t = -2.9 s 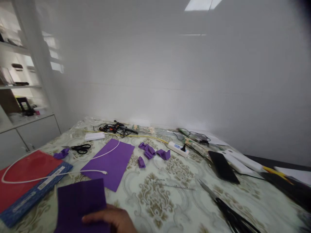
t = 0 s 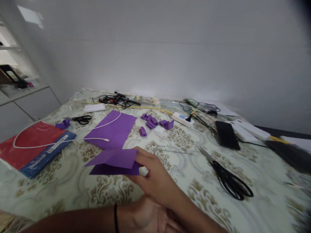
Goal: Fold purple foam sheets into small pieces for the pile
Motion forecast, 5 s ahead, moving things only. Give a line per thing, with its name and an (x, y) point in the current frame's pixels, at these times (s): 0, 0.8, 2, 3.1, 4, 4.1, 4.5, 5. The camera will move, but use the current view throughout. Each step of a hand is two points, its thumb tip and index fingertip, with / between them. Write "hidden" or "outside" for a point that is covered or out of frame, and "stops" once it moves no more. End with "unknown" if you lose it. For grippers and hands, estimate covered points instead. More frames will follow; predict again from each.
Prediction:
small purple foam sheet: (115, 162) (143, 164) (143, 161) (142, 175) (142, 170) (143, 174) (143, 176) (144, 177)
right hand: (126, 171)/(118, 169) (150, 174)/(143, 163) (150, 170)/(157, 159) (147, 169)/(146, 172) (148, 170)/(147, 172) (148, 170)/(147, 172) (149, 169)/(146, 173) (148, 172)/(145, 171)

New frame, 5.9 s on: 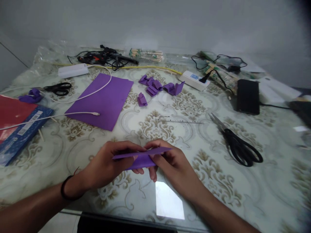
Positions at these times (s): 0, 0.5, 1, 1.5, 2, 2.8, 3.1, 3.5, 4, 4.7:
small purple foam sheet: (142, 159) (143, 148) (143, 152) (142, 154) (142, 156) (139, 152) (138, 151) (138, 150) (136, 149) (126, 138)
left hand: (139, 156)/(144, 154) (138, 155)/(142, 161) (136, 154)/(144, 151) (139, 154)/(145, 153) (138, 153)/(144, 149) (140, 152)/(142, 155) (139, 151)/(141, 154) (139, 151)/(140, 158) (138, 150)/(138, 157) (130, 142)/(132, 153)
right hand: (148, 150)/(144, 152) (151, 147)/(153, 156) (150, 148)/(150, 153) (148, 150)/(148, 157) (148, 151)/(145, 146) (141, 152)/(147, 164) (144, 152)/(147, 167) (140, 156)/(146, 170) (148, 147)/(151, 169) (141, 140)/(146, 161)

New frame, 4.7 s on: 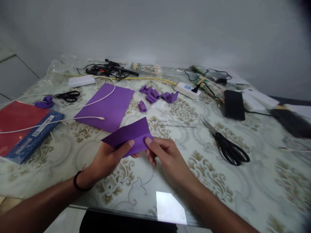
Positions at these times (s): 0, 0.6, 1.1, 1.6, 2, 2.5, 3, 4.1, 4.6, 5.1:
small purple foam sheet: (131, 137) (133, 139) (136, 138) (137, 140) (139, 141) (137, 142) (143, 143) (144, 162) (143, 160) (144, 156)
left hand: (134, 141)/(136, 150) (136, 142)/(137, 152) (135, 144)/(132, 150) (136, 146)/(133, 154) (136, 147)/(133, 156) (136, 148)/(133, 156) (135, 146)/(139, 134) (139, 146)/(138, 147) (139, 147)/(140, 146) (138, 144)/(141, 141)
right hand: (144, 138)/(148, 157) (148, 140)/(155, 161) (148, 143)/(153, 162) (143, 146)/(146, 167) (141, 150)/(142, 167) (139, 153)/(140, 170) (147, 142)/(148, 150) (146, 146)/(145, 148) (146, 147)/(142, 141) (150, 146)/(145, 140)

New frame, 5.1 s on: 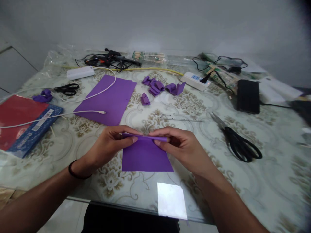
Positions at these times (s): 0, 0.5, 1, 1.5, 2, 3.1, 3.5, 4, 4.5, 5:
small purple foam sheet: (146, 152) (145, 148) (142, 151) (140, 156) (143, 163) (142, 143) (144, 141) (143, 143) (141, 140) (144, 142)
left hand: (139, 139)/(142, 136) (137, 137)/(139, 132) (139, 138)/(143, 136) (137, 142)/(142, 140) (142, 149)/(144, 143) (138, 141)/(144, 135) (141, 142)/(138, 134) (141, 142)/(138, 136) (139, 138)/(133, 128) (141, 143)/(138, 141)
right hand: (153, 141)/(147, 135) (153, 136)/(150, 132) (154, 138)/(149, 133) (152, 144)/(146, 136) (147, 142)/(145, 142) (150, 141)/(146, 134) (146, 139)/(147, 128) (141, 142)/(144, 129) (151, 140)/(157, 130) (144, 144)/(146, 127)

